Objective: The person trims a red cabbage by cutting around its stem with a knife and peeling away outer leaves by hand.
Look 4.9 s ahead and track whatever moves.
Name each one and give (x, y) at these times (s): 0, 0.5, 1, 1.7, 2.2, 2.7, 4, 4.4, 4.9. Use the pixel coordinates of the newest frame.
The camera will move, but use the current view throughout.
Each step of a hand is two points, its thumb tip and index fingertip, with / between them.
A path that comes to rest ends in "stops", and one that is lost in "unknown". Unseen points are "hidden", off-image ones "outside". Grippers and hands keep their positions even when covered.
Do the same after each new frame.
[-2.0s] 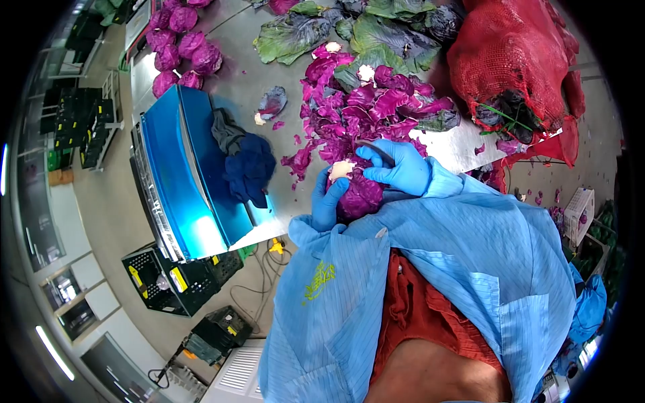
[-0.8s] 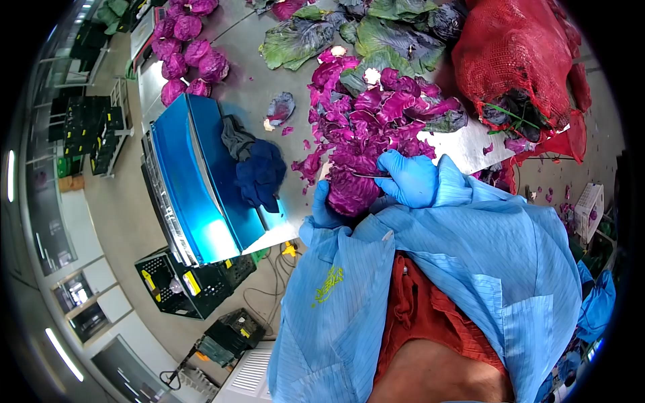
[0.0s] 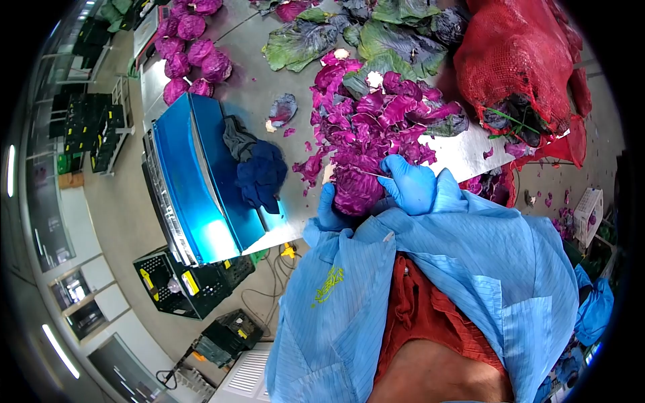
peeled red cabbage head: (357, 188) (357, 188) (358, 188) hidden hidden (358, 188) (363, 196) stops
small paring knife: (379, 175) (379, 177) (379, 175) (379, 175) (380, 173) (381, 173) (377, 192) (385, 195) (390, 166)
right hand: (380, 182)/(386, 166) (382, 181)/(387, 168) (380, 183)/(385, 167) (381, 183)/(386, 167) (381, 180)/(387, 167) (382, 180)/(386, 168) (376, 182)/(361, 168) (382, 185)/(365, 171) (386, 166)/(385, 156)

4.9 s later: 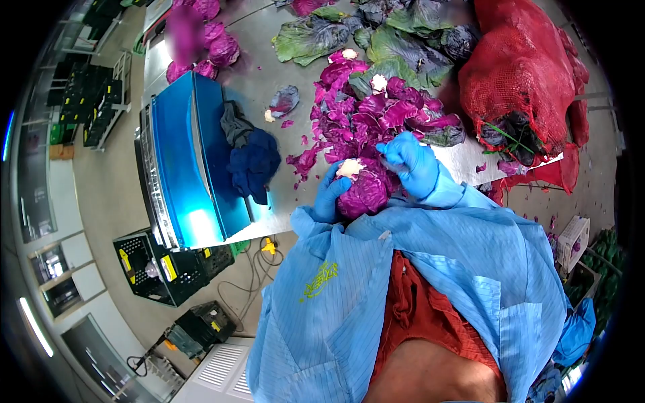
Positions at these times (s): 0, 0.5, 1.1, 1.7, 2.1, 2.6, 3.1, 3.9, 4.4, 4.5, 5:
small paring knife: (389, 163) (381, 158) (390, 173) (386, 178) (389, 169) (390, 192) stops
left hand: (345, 181)/(351, 160) (330, 178)/(353, 161) (333, 184)/(348, 165) (363, 182)/(363, 165) (363, 180)/(364, 164) (363, 177)/(363, 164) stops
right hand: (385, 163)/(385, 153) (372, 185)/(359, 149) (380, 178)/(367, 160) (378, 182)/(370, 171) (380, 187)/(371, 162) (392, 204)/(394, 193) (390, 204)/(393, 195) (388, 201)/(393, 194) (390, 194)/(395, 189) (389, 196)/(394, 190) (390, 204)/(393, 196)

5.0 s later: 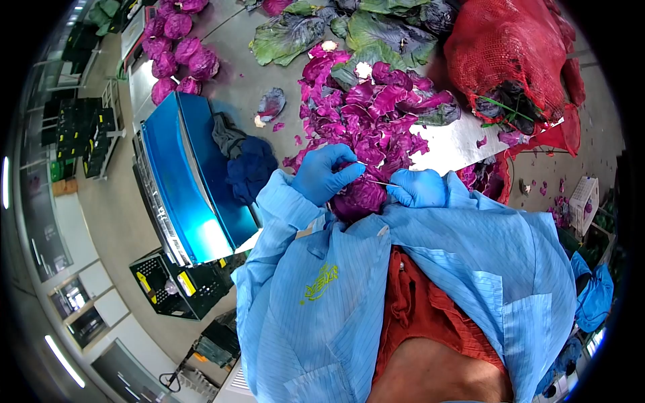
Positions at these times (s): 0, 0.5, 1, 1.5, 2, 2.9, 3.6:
small paring knife: (387, 183) (387, 181) (385, 178) (377, 189) (375, 184) (370, 173) (365, 176)
left hand: (359, 170)/(354, 163) (359, 169)/(355, 163) (363, 170)/(358, 166) (362, 171)/(357, 167) (360, 172)/(355, 167) (341, 178)/(352, 148) (354, 176)/(360, 157)
right hand: (389, 196)/(392, 187) (388, 190)/(393, 180) (377, 198)/(368, 166) (379, 191)/(373, 179) (378, 192)/(381, 184) (373, 180)/(346, 171) (373, 180)/(346, 178)

